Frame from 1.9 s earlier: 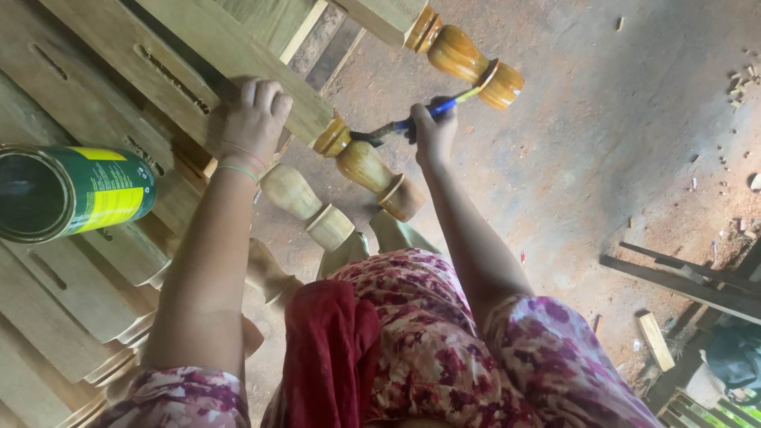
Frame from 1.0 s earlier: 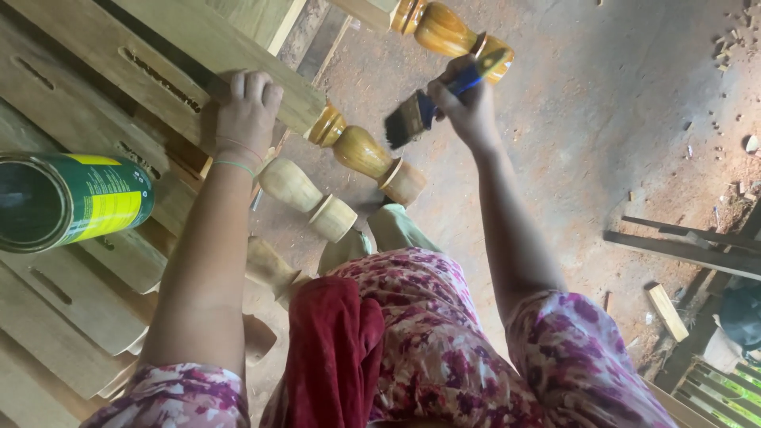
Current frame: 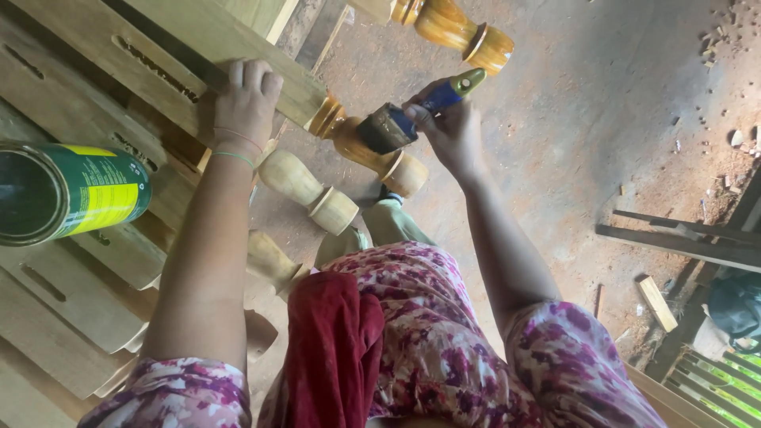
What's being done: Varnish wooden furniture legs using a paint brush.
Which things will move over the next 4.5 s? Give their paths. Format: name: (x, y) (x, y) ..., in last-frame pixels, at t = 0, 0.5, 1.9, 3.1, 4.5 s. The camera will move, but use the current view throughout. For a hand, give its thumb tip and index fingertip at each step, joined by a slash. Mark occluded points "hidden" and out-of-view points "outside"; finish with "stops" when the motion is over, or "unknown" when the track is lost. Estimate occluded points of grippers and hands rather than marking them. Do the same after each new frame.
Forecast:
blue-handled paint brush: (416, 112) (414, 104) (425, 121) (493, 114) (459, 109)
left hand: (260, 93)/(272, 85) (260, 96)/(271, 85) (259, 92)/(270, 78) (264, 90)/(272, 82) (275, 96)/(275, 79)
right hand: (408, 110)/(420, 98) (403, 102)/(410, 91) (423, 114)/(427, 110) (498, 96)/(516, 90) (476, 77)/(487, 93)

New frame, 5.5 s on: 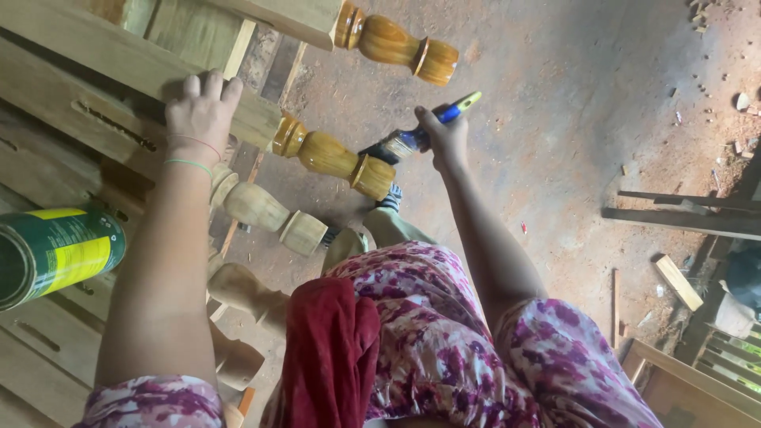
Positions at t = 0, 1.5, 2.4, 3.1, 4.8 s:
blue-handled paint brush: (417, 134) (432, 194) (410, 217) (399, 199) (411, 193)
turned wooden leg with mortise slots: (219, 101) (250, 77) (261, 72) stops
left hand: (213, 114)/(233, 82) (254, 94)/(257, 73) (260, 136)/(261, 127) (344, 345)/(340, 333) unknown
right hand: (420, 110)/(427, 116) (428, 199)/(437, 205) (402, 238)/(407, 237) (400, 217)/(402, 220) (408, 189)/(415, 193)

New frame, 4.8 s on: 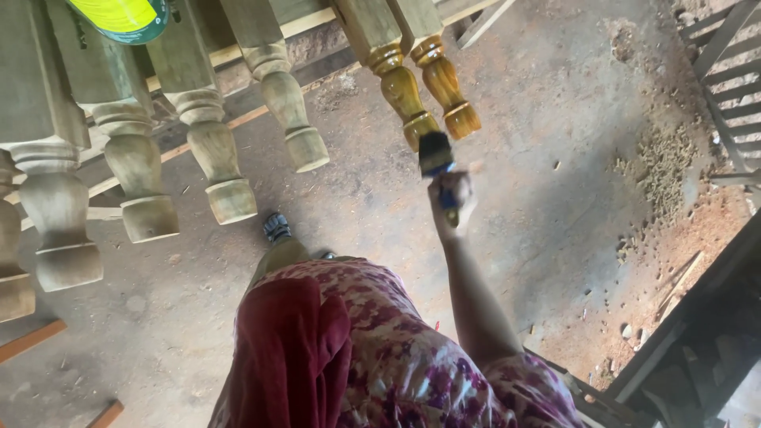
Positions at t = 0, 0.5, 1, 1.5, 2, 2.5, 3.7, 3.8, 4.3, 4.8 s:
blue-handled paint brush: (442, 176) (403, 174) (417, 142) (470, 140) (478, 150) (513, 146) (514, 265) (506, 267) (503, 290) (511, 265)
turned wooden leg with mortise slots: (369, 24) (369, 24) (369, 24) (395, 12) (377, 12) (369, 1) outside outside outside (344, 21)
turned wooden leg with amber foot: (416, 18) (416, 18) (416, 18) (416, 18) (416, 18) (416, 18) outside outside outside outside
right hand: (441, 172)/(447, 177) (396, 180)/(396, 184) (415, 156)/(420, 158) (463, 143)/(472, 140) (481, 152)/(492, 149) (529, 144)/(537, 147) (536, 270)/(534, 271) (529, 273)/(526, 273) (523, 295)/(524, 300) (534, 270)/(527, 273)

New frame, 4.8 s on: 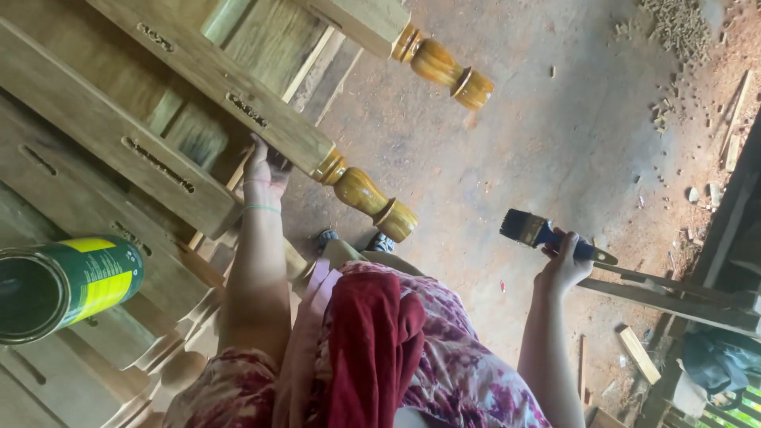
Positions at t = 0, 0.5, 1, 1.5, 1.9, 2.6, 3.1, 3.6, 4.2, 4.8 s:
blue-handled paint brush: (551, 239) (554, 249) (546, 248) (505, 169) (414, 127) (403, 159) (388, 147) (391, 177) (407, 179) (460, 159)
turned wooden leg with mortise slots: (262, 118) (281, 96) (274, 99) (286, 87) (292, 90) (296, 88) (295, 88) (302, 87) stops
left hand: (251, 129)/(267, 135) (268, 110)/(286, 107) (251, 109)/(270, 97) (283, 73)/(265, 102) (294, 76)/(297, 93) (298, 78)/(307, 93) stops
right hand: (576, 233)/(570, 238) (577, 244)/(569, 247) (577, 246)/(576, 253) (530, 170)/(534, 172) (417, 124)/(424, 116) (390, 138)/(405, 149) (393, 148)/(391, 140) (382, 195)/(386, 190) (400, 194)/(400, 194) (452, 159)/(454, 163)

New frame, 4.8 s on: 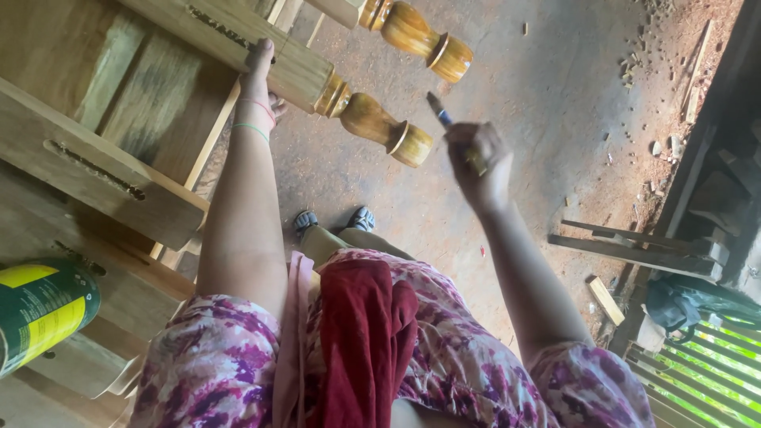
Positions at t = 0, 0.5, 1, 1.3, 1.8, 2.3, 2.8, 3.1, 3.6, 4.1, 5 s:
blue-handled paint brush: (454, 133) (423, 174) (409, 185) (416, 165) (373, 160) (380, 123) (415, 81) (394, 72) (388, 124) (413, 86) (426, 119)
turned wooden leg with mortise slots: (266, 57) (264, 53) (264, 52) (264, 52) (269, 51) (273, 45) (278, 46) (277, 47) (277, 47) (280, 50) (279, 54)
left hand: (264, 43)/(266, 59) (265, 40)/(266, 57) (264, 38)/(266, 52) (267, 38)/(265, 56) (268, 38)/(263, 56) (275, 32)/(274, 54) (279, 31)/(276, 60) (276, 30)/(276, 62) (275, 30)/(275, 60) (281, 38)/(277, 60) (275, 41)/(273, 58)
right hand: (445, 134)/(449, 138) (419, 182)/(423, 185) (401, 216)/(397, 205) (409, 172)/(412, 171) (365, 181)/(362, 176) (377, 131)/(379, 128) (410, 72)/(421, 67) (391, 63)/(407, 58) (386, 119)/(399, 112) (428, 71)/(437, 70) (427, 101)/(431, 102)

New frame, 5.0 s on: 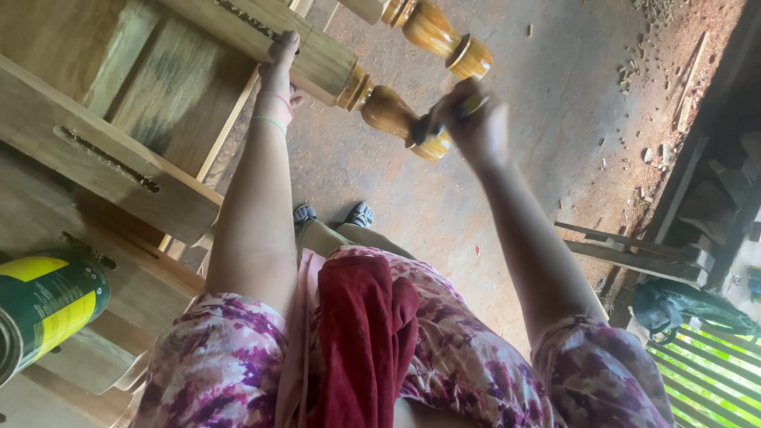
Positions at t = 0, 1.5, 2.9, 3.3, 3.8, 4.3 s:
blue-handled paint brush: (442, 119) (490, 154) (485, 150) (472, 129) (467, 70) (464, 69)
turned wooden leg with mortise slots: (293, 50) (243, 63) (257, 30) stops
turned wooden leg with amber foot: (369, 6) (369, 6) outside outside outside outside
left hand: (290, 37)/(285, 54) (258, 52)/(186, 66) (290, 11)/outside (293, 2)/outside outside outside
right hand: (444, 100)/(448, 102) (513, 139)/(520, 146) (501, 160)/(499, 161) (496, 121)/(482, 129) (502, 73)/(474, 77) (494, 72)/(473, 75)

